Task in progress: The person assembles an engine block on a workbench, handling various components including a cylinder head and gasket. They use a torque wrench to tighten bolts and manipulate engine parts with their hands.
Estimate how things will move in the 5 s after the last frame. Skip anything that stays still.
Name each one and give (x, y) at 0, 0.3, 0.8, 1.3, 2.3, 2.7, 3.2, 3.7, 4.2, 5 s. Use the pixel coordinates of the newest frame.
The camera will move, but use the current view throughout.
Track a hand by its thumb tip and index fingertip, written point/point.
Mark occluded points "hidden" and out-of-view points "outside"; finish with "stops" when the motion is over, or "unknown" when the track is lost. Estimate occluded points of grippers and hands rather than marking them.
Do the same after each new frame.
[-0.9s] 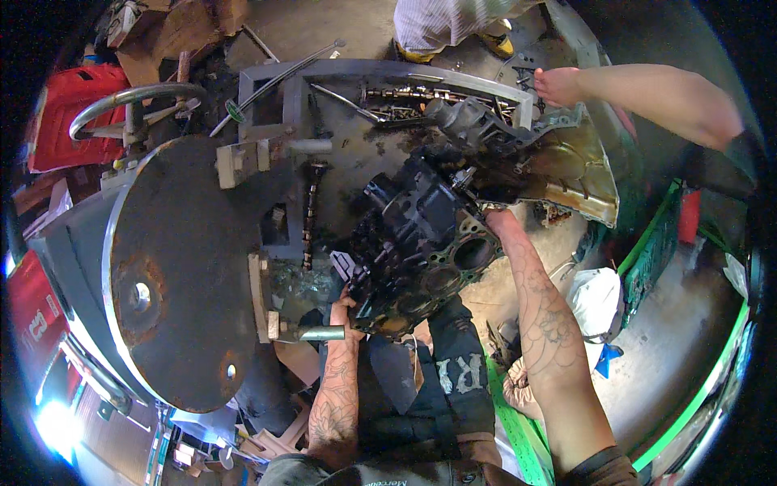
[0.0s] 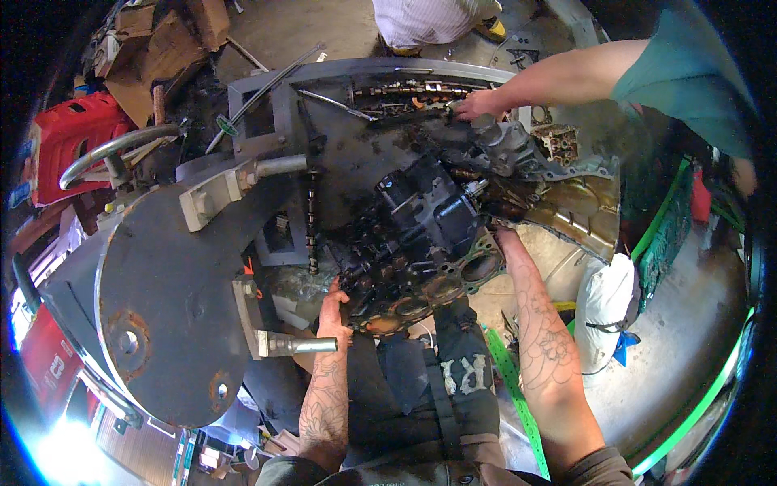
black engine block: (415, 247) (412, 246) (420, 244) (433, 240) (423, 244) (426, 263) (427, 262) (427, 264) (416, 256) (414, 249)
left hand: (348, 300)/(348, 273) (347, 298)/(349, 270) (343, 272)/(328, 258) (424, 140)/(422, 134) (410, 170)/(410, 162) (449, 147)/(451, 136) (463, 150)/(471, 139) (462, 144)/(470, 139) (392, 136)/(390, 129) (352, 305)/(349, 299)
right hand: (496, 228)/(488, 221) (497, 239)/(489, 231) (510, 269)/(499, 255) (500, 262)/(491, 241) (499, 258)/(490, 235) (503, 278)/(496, 261) (496, 272)/(501, 270) (495, 282)/(498, 274) (489, 265)/(480, 251) (497, 231)/(487, 232)

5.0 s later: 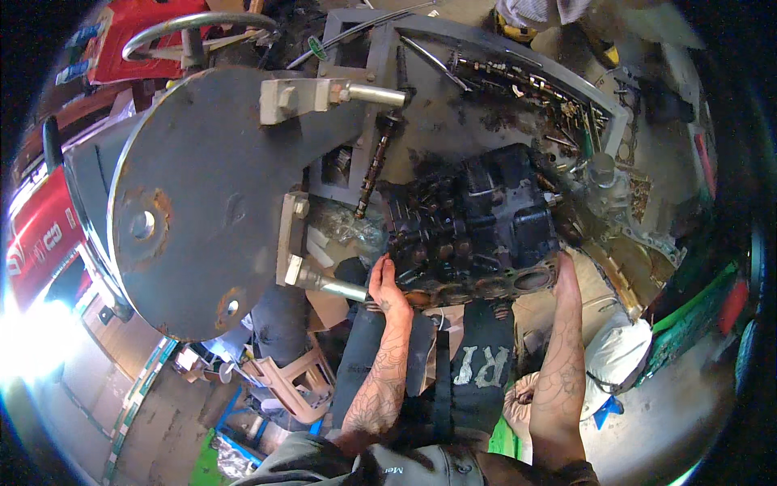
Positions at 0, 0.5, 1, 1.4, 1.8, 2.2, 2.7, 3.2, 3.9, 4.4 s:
black engine block: (471, 228) (471, 228) (465, 207) (468, 202) (480, 204) (505, 207) (540, 225) (463, 202) (446, 201) (446, 197)
left hand: (389, 261)/(388, 253) (390, 249)/(387, 241) (378, 186)/(376, 174) (379, 173)/(377, 160) (374, 201)/(372, 188) (383, 216)/(382, 203) (375, 200)/(383, 187) (345, 197)/(360, 183) (301, 256)/(324, 268) (308, 251)/(328, 245)
right hand: (553, 243)/(543, 241) (555, 251)/(542, 249) (529, 262)/(516, 258) (533, 250)/(517, 244) (544, 253)/(527, 242) (557, 237)/(564, 234) (550, 222)/(567, 219) (544, 216)/(560, 216) (535, 216)/(552, 216) (538, 217)/(553, 217)

